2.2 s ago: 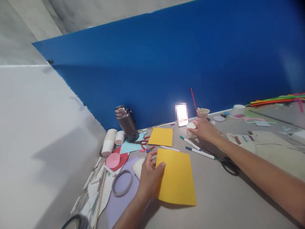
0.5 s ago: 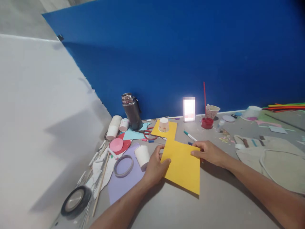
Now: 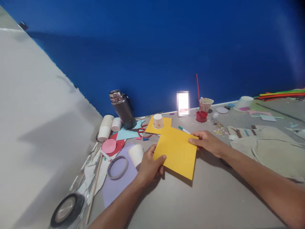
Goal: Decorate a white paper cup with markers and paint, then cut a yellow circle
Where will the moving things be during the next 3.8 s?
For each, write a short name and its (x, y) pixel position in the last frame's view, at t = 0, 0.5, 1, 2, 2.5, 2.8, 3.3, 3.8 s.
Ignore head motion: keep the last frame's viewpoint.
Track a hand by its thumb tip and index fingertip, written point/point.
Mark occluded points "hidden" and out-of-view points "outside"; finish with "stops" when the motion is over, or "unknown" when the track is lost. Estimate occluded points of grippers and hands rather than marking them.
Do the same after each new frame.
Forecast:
yellow paper sheet: (176, 153) (183, 168) (182, 177) stops
white marker with pink end: (167, 138) (167, 138) (167, 138) (167, 138) (167, 138) (167, 138) (167, 138) (173, 142)
white marker with green cap: (185, 130) (185, 130) (185, 130) (185, 130) (186, 131) (185, 143) (190, 133) (188, 133)
left hand: (167, 154)/(164, 148) (167, 166)/(168, 152) (193, 199)/(186, 176) (179, 179)/(177, 178) (176, 175)/(176, 176) (171, 163)/(168, 143) (173, 169)/(173, 171) (172, 168)/(172, 169)
right hand: (186, 139)/(189, 144) (204, 117)/(204, 122) (219, 146)/(219, 150) (199, 140)/(202, 143) (190, 135)/(191, 135) (192, 147)/(193, 149) (193, 133)/(194, 134) (182, 145)/(184, 148)

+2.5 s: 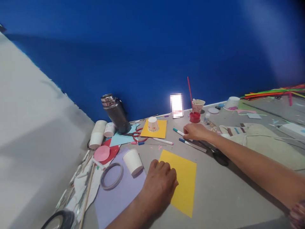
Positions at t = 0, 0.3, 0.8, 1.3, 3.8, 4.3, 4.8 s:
white marker with pink end: (163, 141) (163, 141) (163, 141) (169, 146) hidden (187, 164) (190, 164)
white marker with green cap: (181, 133) (179, 146) (185, 135) stops
gray metal ring: (112, 176) (112, 176) (112, 176) (112, 176) (107, 182) (159, 186) (173, 173)
left hand: (173, 180)/(174, 181) (168, 168)/(163, 147) (170, 173)/(170, 175) (169, 173)/(169, 173) (101, 198)/(107, 200) (151, 208)/(156, 204) (166, 186)/(171, 185)
right hand: (185, 137)/(186, 137) (187, 149)/(188, 151) (188, 135)/(189, 136) (178, 148)/(180, 151) unknown

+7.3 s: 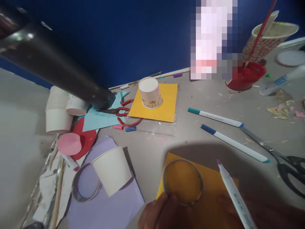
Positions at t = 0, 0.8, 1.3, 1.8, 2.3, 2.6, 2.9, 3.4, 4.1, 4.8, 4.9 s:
white marker with pink end: hidden hidden hidden (241, 210) (240, 206) (238, 203) (242, 209) (220, 209) (188, 210) (193, 190) (200, 189)

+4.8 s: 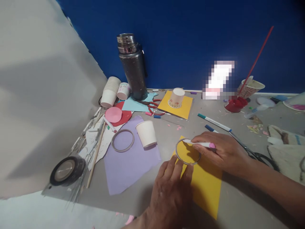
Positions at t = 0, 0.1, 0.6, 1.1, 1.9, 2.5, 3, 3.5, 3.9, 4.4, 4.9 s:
yellow paper sheet: (199, 176) (199, 176) (199, 176) (199, 176) (199, 176) (199, 176) (199, 176) (199, 176) (160, 204) (202, 224) (208, 182)
white marker with pink end: (199, 144) (203, 144) (205, 150) (195, 147) (237, 145) (238, 144) (215, 154) (218, 153) (201, 141) (218, 152) hidden
gray metal ring: (188, 151) (188, 151) (188, 151) (188, 151) (188, 151) (182, 158) (132, 173) (126, 172) stops
left hand: (184, 181)/(192, 168) (185, 181)/(192, 168) (186, 184)/(192, 168) (185, 184)/(192, 168) (185, 179)/(191, 163) (179, 166)/(177, 141) (131, 179)/(126, 161) (173, 172)/(172, 173) (142, 177)/(128, 167) (180, 191)/(159, 163) unknown
right hand: (195, 144)/(192, 146) (199, 145)/(196, 146) (200, 145)/(206, 154) (188, 141)/(196, 153) (233, 137)/(227, 144) (232, 146)/(220, 140) (217, 160)/(203, 155) (218, 161)/(205, 155) (203, 155)/(192, 145) (234, 189)/(215, 187) (267, 161)/(247, 169)

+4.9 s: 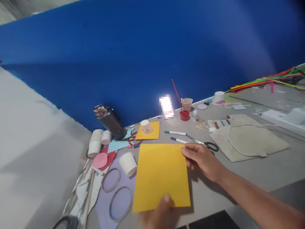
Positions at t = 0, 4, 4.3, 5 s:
yellow paper sheet: (162, 177) hidden (145, 168) (143, 166)
black-handled scissors: (204, 144) (173, 156) stops
right hand: (180, 148)/(185, 158) (172, 157)/(179, 170) (171, 158)/(180, 170) (172, 161)/(181, 171)

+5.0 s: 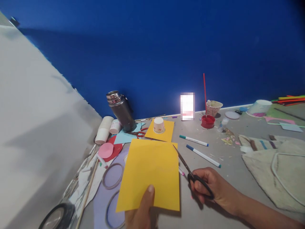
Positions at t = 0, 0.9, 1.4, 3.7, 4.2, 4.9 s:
yellow paper sheet: (151, 176) (152, 176) (150, 176) hidden (175, 209) (177, 180)
black-handled scissors: (192, 175) (192, 176) (192, 177) (192, 183) (206, 165) (213, 155)
left hand: (148, 180)/(144, 177) (149, 183)/(147, 186) (146, 182)/(143, 182) unknown
right hand: (192, 184)/(197, 195) (192, 183)/(195, 194) (193, 186)/(196, 196) (190, 197)/(197, 202) (208, 182)/(196, 173) (202, 169)/(197, 161)

